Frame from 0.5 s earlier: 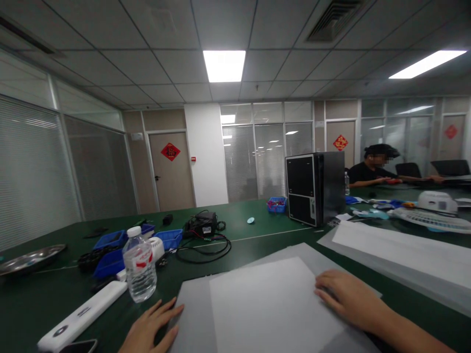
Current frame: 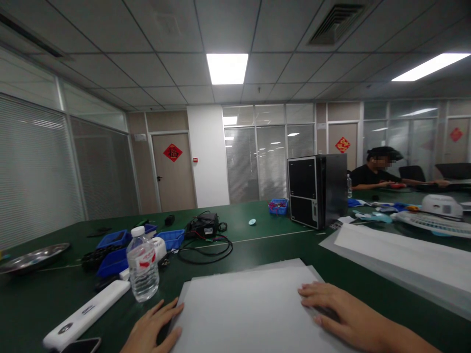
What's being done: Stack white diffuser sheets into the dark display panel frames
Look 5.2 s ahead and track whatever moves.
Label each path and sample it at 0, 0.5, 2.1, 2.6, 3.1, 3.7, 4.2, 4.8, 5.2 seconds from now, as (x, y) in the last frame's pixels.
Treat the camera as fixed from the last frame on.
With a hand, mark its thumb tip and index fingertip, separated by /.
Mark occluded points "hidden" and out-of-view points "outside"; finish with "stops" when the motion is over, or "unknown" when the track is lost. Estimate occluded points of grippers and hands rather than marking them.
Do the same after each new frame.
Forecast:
translucent diffuser sheet: (405, 273) (405, 273) (364, 263) hidden hidden (260, 314) (260, 317) (267, 318) (267, 318)
left hand: (177, 326)/(182, 307) (171, 333)/(182, 307) (176, 324)/(179, 302) (167, 330)/(173, 307) (169, 331)/(176, 307) (181, 350)/(181, 306) (183, 345)/(184, 304) (173, 336)/(183, 305) (176, 336)/(185, 308)
right hand: (322, 320)/(305, 301) (321, 289)/(318, 276) (357, 273)/(360, 268) unknown

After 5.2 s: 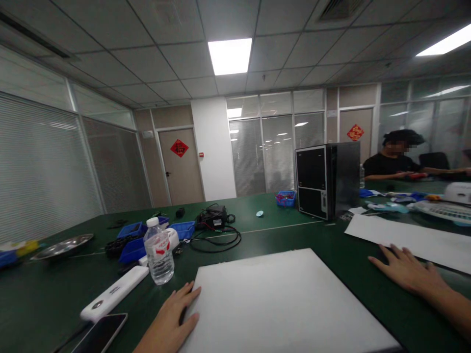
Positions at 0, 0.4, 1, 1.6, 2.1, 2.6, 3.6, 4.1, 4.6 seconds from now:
dark display panel frame: (280, 304) hidden hidden hidden hidden hidden hidden (281, 291) (271, 291)
opaque white sheet: (412, 240) (409, 243) (355, 257) (295, 273) (280, 293) (275, 301) (272, 302) (276, 289) (266, 285)
left hand: (193, 314)/(199, 290) (187, 320)/(195, 294) (188, 317)/(195, 292) (190, 312)/(196, 290) (191, 310)/(196, 288) (190, 312)/(196, 290) (186, 314)/(197, 289) (186, 311)/(196, 287) (194, 296)/(199, 285)

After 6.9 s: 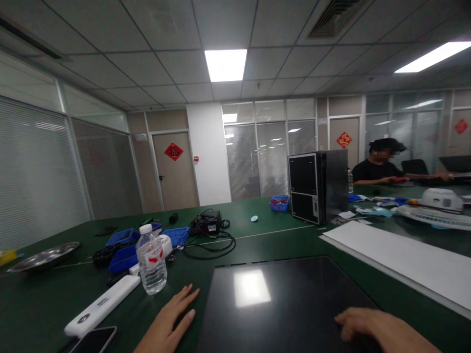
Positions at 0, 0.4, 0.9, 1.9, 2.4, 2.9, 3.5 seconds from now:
dark display panel frame: (287, 306) (263, 302) (263, 302) (263, 302) (263, 302) (263, 302) hidden
translucent diffuser sheet: hidden hidden (363, 254) (363, 254) (379, 258) (375, 261) (274, 292)
opaque white sheet: (405, 257) (398, 255) (366, 274) (257, 308) (260, 301) stops
left hand: (192, 314)/(198, 293) (190, 321)/(198, 299) (179, 316)/(189, 297) (186, 320)/(188, 298) (190, 319)/(191, 298) stops
right hand: (347, 322)/(338, 308) (363, 258)/(363, 255) (334, 278)/(333, 278) (314, 299)/(307, 293) (351, 264)/(351, 249) (357, 267)/(350, 265) (307, 335)/(287, 316)

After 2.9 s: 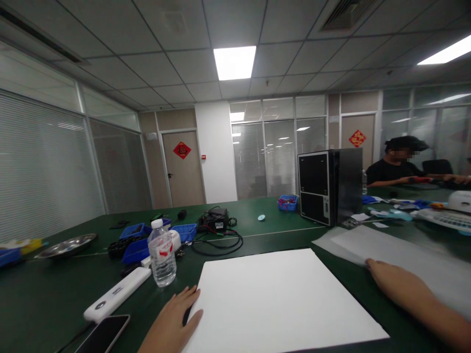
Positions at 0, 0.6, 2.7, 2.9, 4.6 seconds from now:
translucent diffuser sheet: (401, 265) (311, 291) (315, 296) (308, 295) (277, 301)
right hand: (375, 270)/(366, 268) (323, 338)/(301, 316) (325, 328)/(307, 309) (323, 299)/(315, 291) unknown

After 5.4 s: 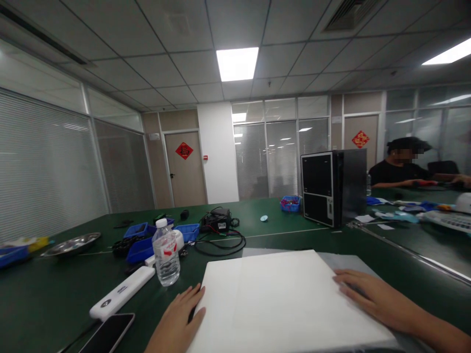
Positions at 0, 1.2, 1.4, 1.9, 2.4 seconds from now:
translucent diffuser sheet: (313, 299) (275, 302) (272, 304) (271, 301) (277, 297)
left hand: (203, 309)/(205, 289) (193, 314)/(204, 289) (199, 312)/(205, 292) stops
right hand: (344, 292)/(334, 282) outside/(320, 306) outside/(321, 305) (335, 301)/(323, 283) (347, 270)/(338, 265)

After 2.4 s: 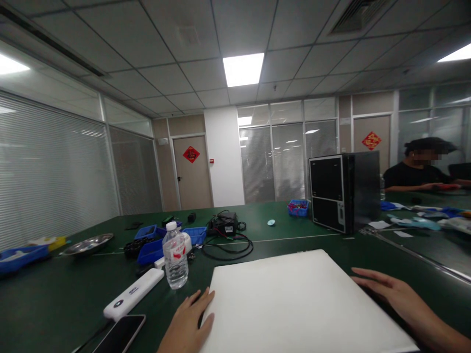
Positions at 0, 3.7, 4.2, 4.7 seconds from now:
translucent diffuser sheet: (291, 304) hidden (443, 277) (443, 277)
left hand: (209, 314)/(213, 292) (197, 302)/(204, 292) (203, 298)/(206, 283) (209, 302)/(214, 290)

